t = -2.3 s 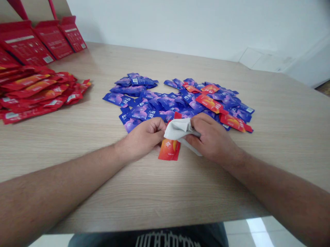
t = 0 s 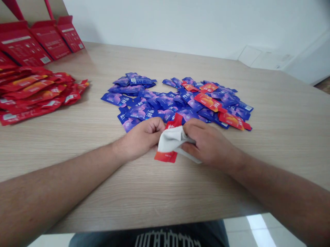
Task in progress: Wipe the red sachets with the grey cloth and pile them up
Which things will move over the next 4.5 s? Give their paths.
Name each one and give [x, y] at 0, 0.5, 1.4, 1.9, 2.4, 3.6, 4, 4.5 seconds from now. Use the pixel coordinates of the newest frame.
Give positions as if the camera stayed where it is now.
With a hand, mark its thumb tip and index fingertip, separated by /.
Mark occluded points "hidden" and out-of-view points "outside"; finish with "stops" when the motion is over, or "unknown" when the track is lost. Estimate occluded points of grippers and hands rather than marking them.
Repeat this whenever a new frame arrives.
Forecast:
red sachet: [169, 139] [169, 140] [169, 136] [169, 136] [169, 138] [171, 136] [160, 141] [174, 136]
grey cloth: [173, 140] [176, 134] [171, 141] [163, 166] [172, 143] [205, 112] [188, 141] [192, 133]
left hand: [171, 135]/[163, 136] [170, 133]/[163, 133] [169, 133]/[163, 133] [169, 133]/[163, 134] [170, 136]/[164, 136] [169, 130]/[161, 129] [170, 130]/[168, 145] [170, 131]/[169, 133]
right hand: [179, 144]/[183, 144] [178, 144]/[183, 142] [177, 145]/[181, 144] [175, 155]/[175, 153] [178, 144]/[183, 142] [202, 104]/[198, 105] [186, 142]/[178, 134] [185, 131]/[182, 126]

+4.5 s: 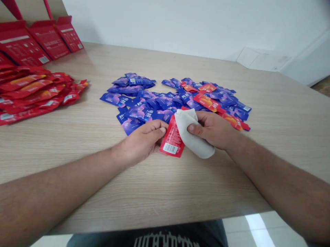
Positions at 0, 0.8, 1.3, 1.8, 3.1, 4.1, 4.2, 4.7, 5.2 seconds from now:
red sachet: [174, 136] [173, 140] [171, 142] [171, 136] [171, 135] [170, 135] [170, 135] [170, 140] [170, 141]
grey cloth: [191, 132] [189, 123] [176, 134] [168, 162] [175, 139] [172, 147] [170, 154] [180, 129] [179, 131]
right hand: [184, 131]/[181, 126] [184, 128]/[193, 127] [180, 139]/[187, 138] [179, 150]/[182, 150] [180, 143]/[183, 142] [180, 145]/[184, 144] [180, 147]/[182, 146] [181, 137]/[187, 135] [181, 138]/[187, 136]

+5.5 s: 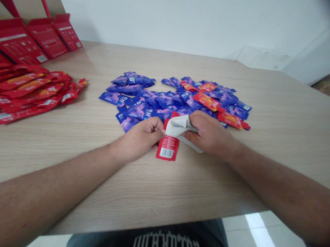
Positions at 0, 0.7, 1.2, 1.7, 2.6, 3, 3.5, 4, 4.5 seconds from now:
red sachet: [170, 139] [169, 139] [168, 138] [169, 140] [59, 71] [17, 67] outside outside outside
grey cloth: [180, 128] [180, 127] [175, 137] [183, 123] [179, 146] [181, 145] [181, 145] [181, 144] [177, 143]
left hand: [169, 133]/[162, 135] [168, 133]/[162, 135] [169, 135]/[163, 135] [169, 133]/[162, 135] [38, 67]/[33, 69] outside outside unknown
right hand: [180, 135]/[187, 133] [180, 135]/[186, 132] [180, 137]/[186, 135] [181, 131]/[189, 129] [183, 144]/[185, 145] [186, 147]/[184, 145] [184, 145]/[182, 143] [183, 145]/[183, 143] [180, 145]/[181, 142]

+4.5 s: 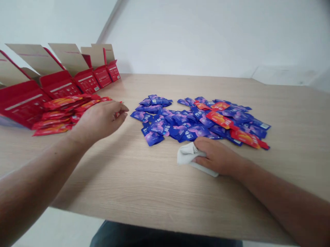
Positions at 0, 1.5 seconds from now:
grey cloth: [191, 156] [178, 156]
red sachet: [202, 106] [194, 96]
left hand: [125, 113]/[126, 112] [198, 90]/[194, 90]
right hand: [194, 158]/[195, 156] [183, 161]/[184, 154]

